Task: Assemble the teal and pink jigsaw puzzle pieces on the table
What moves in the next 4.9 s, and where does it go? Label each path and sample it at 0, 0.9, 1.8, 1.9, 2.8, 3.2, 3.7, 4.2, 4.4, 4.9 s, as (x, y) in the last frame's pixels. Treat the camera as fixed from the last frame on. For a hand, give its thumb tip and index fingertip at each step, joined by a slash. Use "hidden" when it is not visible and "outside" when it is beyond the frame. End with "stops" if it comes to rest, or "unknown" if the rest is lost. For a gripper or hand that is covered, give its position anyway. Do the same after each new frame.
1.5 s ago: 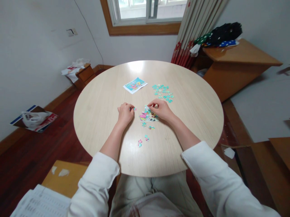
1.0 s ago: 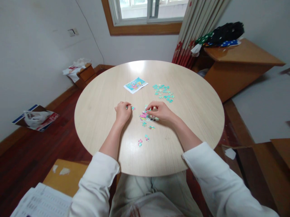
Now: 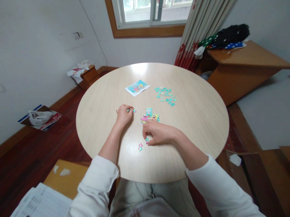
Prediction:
teal and pink puzzle piece: (147, 141) (147, 111) (145, 112) (145, 113) (145, 114) hidden hidden hidden hidden hidden
left hand: (131, 109)/(133, 109) (137, 110)/(139, 112) (142, 115)/(137, 114) (143, 116)/(137, 116) (144, 117)/(139, 118) (131, 109)/(133, 110) (133, 112)/(136, 110) (135, 113)/(136, 112) (136, 114)/(137, 114) (137, 114)/(137, 114)
right hand: (148, 143)/(147, 141) (147, 111)/(146, 111) (145, 110)/(143, 111) (145, 110)/(143, 112) (145, 111)/(143, 111) (149, 111)/(145, 114) stops

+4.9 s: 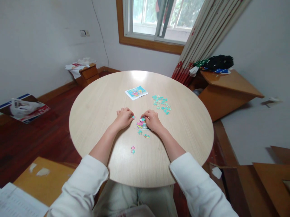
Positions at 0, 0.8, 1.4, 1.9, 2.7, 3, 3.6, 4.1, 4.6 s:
left hand: (133, 118)/(133, 117) (134, 118)/(135, 118) (135, 118)/(136, 118) (137, 118)/(138, 117) (139, 118)/(139, 118) (139, 117)/(139, 119) (124, 107)/(127, 102) (121, 107)/(122, 106) (127, 115)/(128, 115)

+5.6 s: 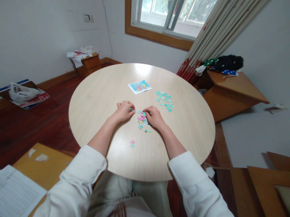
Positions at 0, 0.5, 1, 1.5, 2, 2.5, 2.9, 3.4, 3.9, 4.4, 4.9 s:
teal patterned puzzle piece: (141, 127) (141, 127) (141, 127) (141, 127) (141, 127) (141, 127) (141, 127) (141, 127) (141, 127) (149, 108) (153, 106)
teal puzzle piece: hidden (130, 109) (131, 109) (137, 108) (133, 108) (132, 110) hidden hidden hidden hidden hidden

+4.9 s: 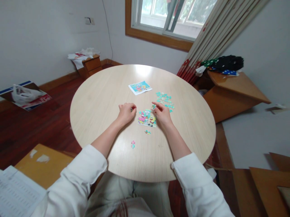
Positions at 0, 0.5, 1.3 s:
teal patterned puzzle piece: (154, 107) (152, 108) (145, 112)
left hand: (135, 109)/(136, 110) (135, 110)/(137, 111) (142, 113)/(144, 110)
right hand: (154, 107)/(151, 103) (152, 109)/(150, 105) (146, 113)/(145, 110)

